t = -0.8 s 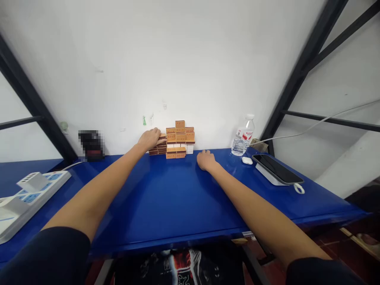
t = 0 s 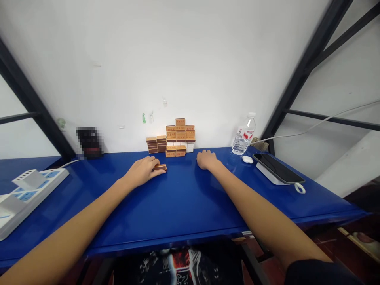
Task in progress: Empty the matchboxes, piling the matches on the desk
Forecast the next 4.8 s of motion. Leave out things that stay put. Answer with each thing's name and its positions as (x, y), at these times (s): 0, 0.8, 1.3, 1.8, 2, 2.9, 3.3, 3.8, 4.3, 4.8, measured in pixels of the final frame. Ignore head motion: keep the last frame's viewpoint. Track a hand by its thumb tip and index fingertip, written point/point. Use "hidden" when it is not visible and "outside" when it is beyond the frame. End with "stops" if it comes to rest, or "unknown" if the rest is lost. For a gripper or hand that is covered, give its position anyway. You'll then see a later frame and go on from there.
orange matchbox sleeve: (161, 167) (161, 170) (161, 172) (159, 170) (158, 168) (158, 156) (158, 158) (159, 160) (163, 160) (202, 136)
white matchbox tray: hidden hidden hidden hidden hidden hidden hidden (151, 165) (156, 164) (159, 163)
left hand: (166, 172)/(158, 168) (164, 178)/(163, 170) (168, 179)/(168, 174) (167, 173)/(167, 154) (165, 172)/(165, 149) (161, 163)/(158, 152) (162, 164)/(159, 154) (161, 163)/(159, 156) (166, 169)/(164, 156) (166, 168)/(162, 160)
right hand: (200, 160)/(200, 157) (168, 176)/(169, 172) (169, 173)/(167, 169) (159, 169)/(163, 168) (159, 169)/(163, 167) (167, 150)/(169, 152) (166, 152)/(168, 155) (156, 166)/(160, 162) (162, 159)/(168, 164) (205, 129)/(207, 139)

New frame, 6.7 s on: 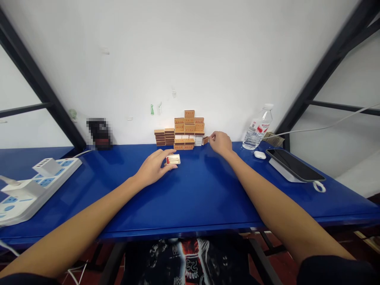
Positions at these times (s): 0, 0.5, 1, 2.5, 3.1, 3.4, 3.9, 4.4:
white matchbox tray: (173, 159) (174, 157) (184, 147) (181, 150) (185, 142) (202, 138) (213, 143) (218, 142)
orange matchbox sleeve: (172, 165) (172, 165) (172, 165) (172, 164) (171, 163) (171, 161) (173, 156) (174, 156)
bunch of red-tipped matches: (173, 159) (175, 157) (184, 147) (183, 155) stops
left hand: (176, 165)/(176, 152) (178, 163)/(178, 149) (177, 148)/(177, 150) (175, 161)/(169, 160) (174, 167)/(170, 161) (172, 165)/(171, 160) (174, 162)/(173, 151) (175, 162)/(173, 150)
right hand: (210, 138)/(210, 139) (175, 148)/(183, 158) (183, 143)/(190, 151) (185, 150)/(185, 152) (191, 141)/(191, 144) (204, 138)/(207, 143) (216, 143)/(220, 148) (219, 139)/(222, 145)

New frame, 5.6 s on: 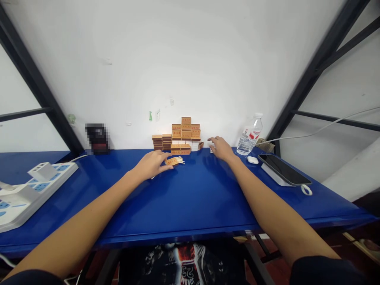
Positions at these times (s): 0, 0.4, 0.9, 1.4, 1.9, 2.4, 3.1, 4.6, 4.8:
white matchbox tray: (212, 147) hidden hidden hidden (216, 149) (220, 151) (230, 155) stops
orange matchbox sleeve: (172, 162) (172, 162) (172, 161) (172, 162) (172, 162) (173, 161) (173, 154) (170, 150) (166, 152)
left hand: (172, 167)/(171, 155) (172, 167)/(172, 156) (172, 167)/(171, 156) (172, 167)/(172, 156) (172, 167)/(171, 156) (172, 166)/(172, 154) (172, 158)/(172, 144) stops
right hand: (211, 146)/(208, 141) (205, 149)/(203, 146) (203, 151)/(204, 148) (203, 150)/(204, 146) (213, 153)/(216, 150) (209, 150)/(211, 149) (183, 143)/(183, 149) (185, 140)/(186, 145) (173, 147)/(173, 151)

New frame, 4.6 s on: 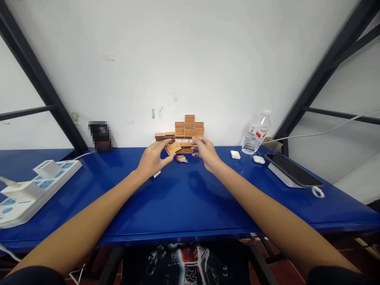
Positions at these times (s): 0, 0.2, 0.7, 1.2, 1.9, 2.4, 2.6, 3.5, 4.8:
orange matchbox sleeve: (173, 148) (170, 151) (170, 154) (171, 152) (176, 150) (200, 138) (211, 138) (213, 145) (213, 144)
white matchbox tray: hidden hidden hidden hidden (169, 156) (173, 150) (174, 150) (176, 154) (182, 155)
bunch of red-tipped matches: hidden hidden hidden hidden hidden (173, 149) (174, 150) (176, 154) (182, 155)
left hand: (173, 153)/(172, 141) (174, 155)/(173, 142) (174, 157)/(175, 145) (175, 156)/(174, 142) (176, 158)/(175, 144) (174, 155)/(171, 147) (175, 156)/(172, 146) (178, 160)/(175, 150) (179, 154)/(178, 152)
right hand: (188, 138)/(190, 143) (176, 145)/(177, 150) (177, 147)/(181, 149) (183, 141)/(187, 143) (177, 151)/(180, 155) (203, 138)/(204, 141) (214, 137)/(215, 140) (215, 143)/(219, 144) (182, 148)/(189, 157)

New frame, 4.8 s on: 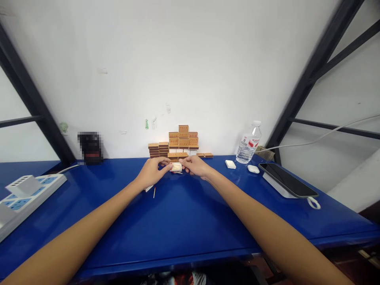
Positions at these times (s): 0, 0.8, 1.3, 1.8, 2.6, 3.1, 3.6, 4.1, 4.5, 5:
white matchbox tray: (176, 166) (176, 164) (174, 161) (193, 158) (202, 156) (177, 160) (173, 161) (186, 159) (230, 158) (234, 164)
left hand: (173, 166)/(172, 163) (174, 177)/(174, 174) (176, 181)/(176, 183) (177, 182)/(176, 182) (174, 181)/(173, 180) (176, 183)/(174, 181) (176, 184)/(175, 180) (176, 183)/(174, 179) (158, 177)/(157, 172) (153, 183)/(153, 177)
right hand: (176, 159)/(183, 169) (179, 163)/(180, 164) (178, 162)/(179, 162) (195, 153)/(198, 157) (204, 153)/(208, 157) (181, 160)/(181, 162) (177, 163)/(177, 163) (189, 156)/(192, 159) (229, 155)/(240, 158) (230, 157)/(236, 159)

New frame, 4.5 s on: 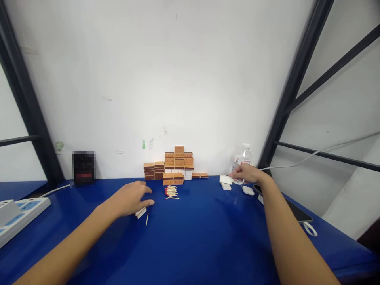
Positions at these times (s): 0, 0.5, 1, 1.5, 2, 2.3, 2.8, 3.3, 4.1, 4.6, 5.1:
orange matchbox sleeve: (140, 211) (140, 207) (135, 209) (133, 203) (139, 198) (142, 199) (152, 199) (164, 194) (164, 193) (207, 169) (196, 175)
orange matchbox: (141, 214) (141, 214) (140, 211) (142, 204) (148, 198) (153, 198) hidden hidden (153, 207) stops
single wooden match: (147, 219) (147, 219) (147, 219) (154, 216) (165, 205) hidden hidden hidden hidden hidden hidden
left hand: (153, 200)/(152, 194) (147, 207)/(147, 200) (135, 221)/(145, 205) (138, 211)/(141, 202) (148, 204)/(147, 197) (153, 206)/(153, 198) (164, 204)/(166, 188) (167, 199)/(165, 184) (166, 195)/(164, 185) stops
right hand: (225, 177)/(235, 180) (225, 177)/(231, 180) (198, 173)/(198, 177) (154, 215)/(157, 218) (164, 205)/(167, 207) (173, 191)/(174, 191) (161, 195)/(166, 195) (169, 182)/(175, 185) (171, 185)/(173, 190) (209, 167)/(211, 169) (201, 175)/(202, 176)

